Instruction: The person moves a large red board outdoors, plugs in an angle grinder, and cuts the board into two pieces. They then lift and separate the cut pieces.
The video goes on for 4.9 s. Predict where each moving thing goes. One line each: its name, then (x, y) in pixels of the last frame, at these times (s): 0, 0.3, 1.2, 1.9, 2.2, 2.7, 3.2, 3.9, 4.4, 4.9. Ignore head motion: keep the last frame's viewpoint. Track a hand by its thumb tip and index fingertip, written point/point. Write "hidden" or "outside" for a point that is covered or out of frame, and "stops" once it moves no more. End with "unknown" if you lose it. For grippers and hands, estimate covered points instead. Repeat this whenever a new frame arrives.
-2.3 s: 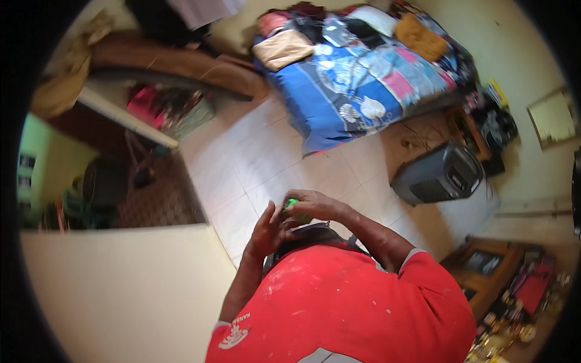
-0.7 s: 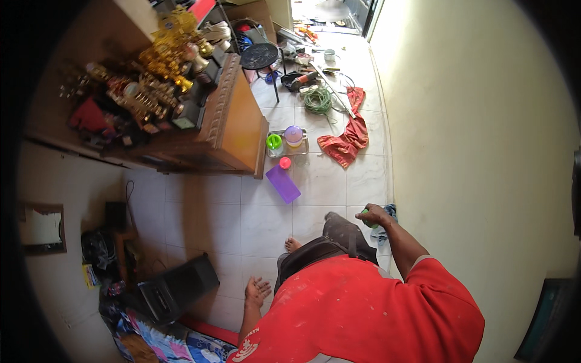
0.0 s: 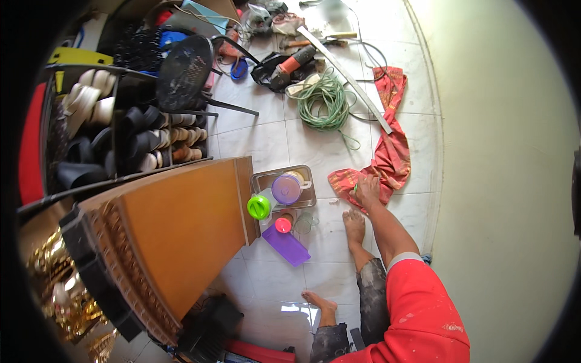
green tape measure: (358, 190) (360, 179) stops
long silver metal strip: (346, 77) (346, 77) (346, 77) (346, 77) (346, 77) (346, 77) (346, 77) (327, 61) (338, 149) (332, 146)
coiled green extension cord: (322, 104) (322, 104) (322, 104) (322, 104) (322, 104) (322, 104) (322, 104) (322, 104) (322, 108) (331, 115)
left hand: (303, 316)/(305, 315) (313, 283)/(312, 287) (300, 337)/(302, 335) (297, 302)/(301, 299) (312, 274)/(317, 270) (332, 235)/(337, 235) (362, 119)/(369, 126) (358, 81)/(345, 89) (344, 145)/(346, 150) (328, 146)/(328, 160)
right hand: (354, 192)/(363, 179) (358, 175)/(361, 166) (415, 254)/(420, 251) (458, 267)/(460, 266) (482, 218)/(483, 217) (485, 136)/(484, 140) (433, 42)/(441, 47) (334, 68)/(339, 71) (319, 85)/(315, 75) (321, 99)/(312, 86)

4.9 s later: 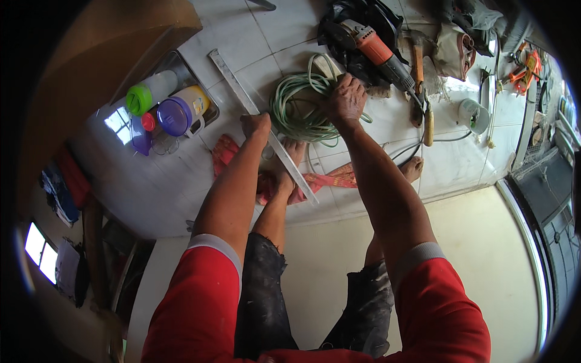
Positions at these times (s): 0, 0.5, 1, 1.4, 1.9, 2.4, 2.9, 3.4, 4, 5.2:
long silver metal strip: (261, 125) (288, 114) stops
coiled green extension cord: (306, 107) (326, 120) (322, 166) (273, 124) (312, 152) (234, 191) (261, 249) (315, 219) (330, 211) (326, 168)
cream three-socket power strip: (330, 71) (354, 81) (411, 140) (452, 200) (477, 232) (487, 203) (458, 176) (461, 185) (461, 185) hidden
white electrical plug: hidden hidden hidden hidden hidden hidden (387, 221) (413, 219) outside hidden
left hand: (263, 113)/(248, 117) (305, 118)/(299, 114) (315, 163)/(313, 159) (287, 150)/(281, 143) (350, 181)/(334, 168) (285, 265)/(271, 233) (356, 325)/(375, 309) (347, 310)/(364, 305) (278, 289)/(303, 281) outside
right hand: (324, 95)/(344, 80) (339, 110)/(360, 93) (412, 163)/(397, 145) (446, 194)/(438, 194) (479, 223)/(469, 227) (476, 198)/(482, 207) (444, 176)/(456, 183) (415, 229)/(413, 212) outside unknown

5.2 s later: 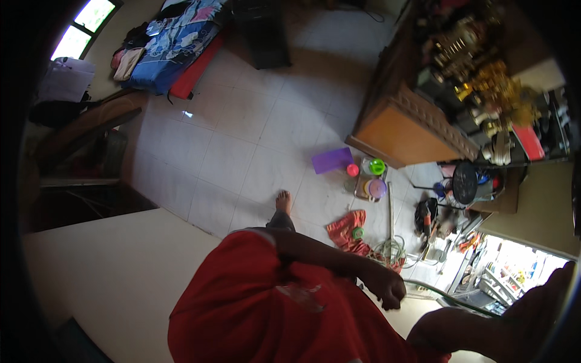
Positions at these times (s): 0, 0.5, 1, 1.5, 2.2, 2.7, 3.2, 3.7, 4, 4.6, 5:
white electrical plug: hidden (285, 103) (242, 23) (201, 20) (235, 50) (234, 56) (236, 42) (235, 45) (237, 48) hidden hidden
beige power strip with black cable: hidden hidden hidden (254, 35) (254, 35) (260, 41) (236, 49) (235, 51) (234, 49) (238, 65) (238, 65)
left hand: (395, 306)/(389, 306) (306, 209)/(323, 195) (256, 110)/(262, 122) (199, 68)/(203, 74) (237, 45)/(236, 47) (255, 43)/(257, 41) (230, 51)/(238, 52) (226, 54)/(235, 54) (227, 52)/(235, 52) (235, 69)/(238, 63) (225, 56)/(226, 58)

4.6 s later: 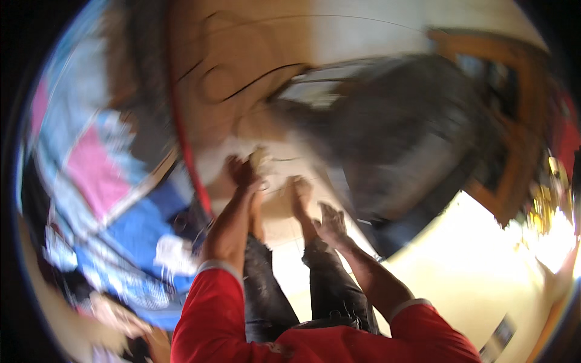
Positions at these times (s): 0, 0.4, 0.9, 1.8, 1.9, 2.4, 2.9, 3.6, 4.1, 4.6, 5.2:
left hand: (260, 170)/(252, 154) (240, 178)/(235, 172) (305, 217)/(302, 211) (434, 243)/(430, 240) (445, 242)/(442, 240) (444, 242)/(443, 241) (453, 232)/(452, 232) (473, 209)/(472, 210) (490, 202)/(487, 202) (491, 192)/(489, 193) (499, 199)/(497, 199)
right hand: (313, 219)/(321, 202) (340, 283)/(344, 280) (351, 291)/(346, 291) (395, 306)/(393, 306) (401, 300)/(398, 299) (448, 265)/(446, 264) (468, 242)/(466, 242) (490, 224)/(488, 225) (505, 198)/(503, 197) (507, 188)/(506, 188) (499, 178)/(498, 176)

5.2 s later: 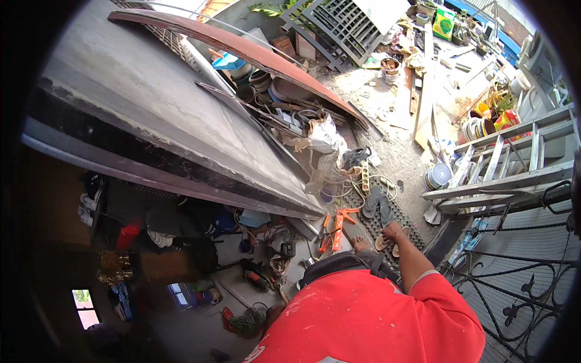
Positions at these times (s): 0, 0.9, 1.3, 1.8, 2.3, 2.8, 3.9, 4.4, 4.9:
large red board: (259, 56) (259, 56) (268, 63) (263, 57) (277, 61) (291, 42) (363, 17) (375, 11) (359, 30)
left hand: (286, 303)/(288, 303) (285, 135)/(285, 132) (235, 66)/(228, 82) (235, 63)/(226, 64) (260, 36)/(249, 34) outside outside outside (392, 10)/(385, 7)
right hand: (382, 239)/(383, 235) (418, 236)/(419, 239) (440, 183)/(440, 186) (380, 126)/(379, 131) (350, 100)/(346, 109) (364, 92)/(360, 94) (428, 60)/(423, 59) (461, 52)/(457, 48) (471, 51)/(468, 52)

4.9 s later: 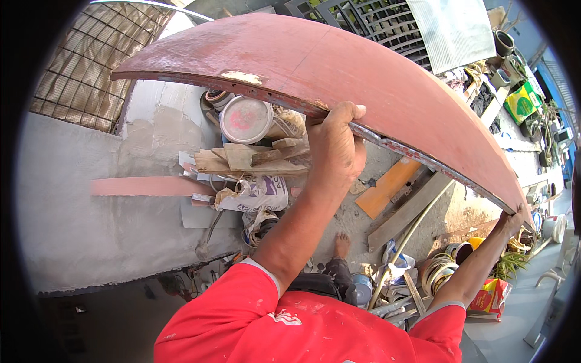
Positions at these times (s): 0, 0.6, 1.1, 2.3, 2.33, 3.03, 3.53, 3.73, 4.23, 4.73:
large red board: (350, 77) (361, 142) (355, 159) (343, 171) (343, 171) (343, 171) (343, 171) (343, 171) hidden hidden
left hand: (359, 105)/(340, 90) (356, 174)/(352, 166) (340, 220)/(341, 217) (265, 303)/(265, 302) (265, 307)/(264, 305) (267, 310)/(273, 310) (254, 329)/(252, 329) (251, 332)/(255, 330) (216, 334)/(221, 332) (226, 317)/(230, 323)
right hand: (521, 203)/(517, 198) (503, 214)/(499, 211) (424, 233)/(418, 227) (354, 255)/(357, 261) (353, 254)/(357, 260) (291, 247)/(296, 246) (227, 270)/(231, 268) (226, 277)/(226, 275) (227, 291)/(230, 289) (227, 298)/(228, 297)

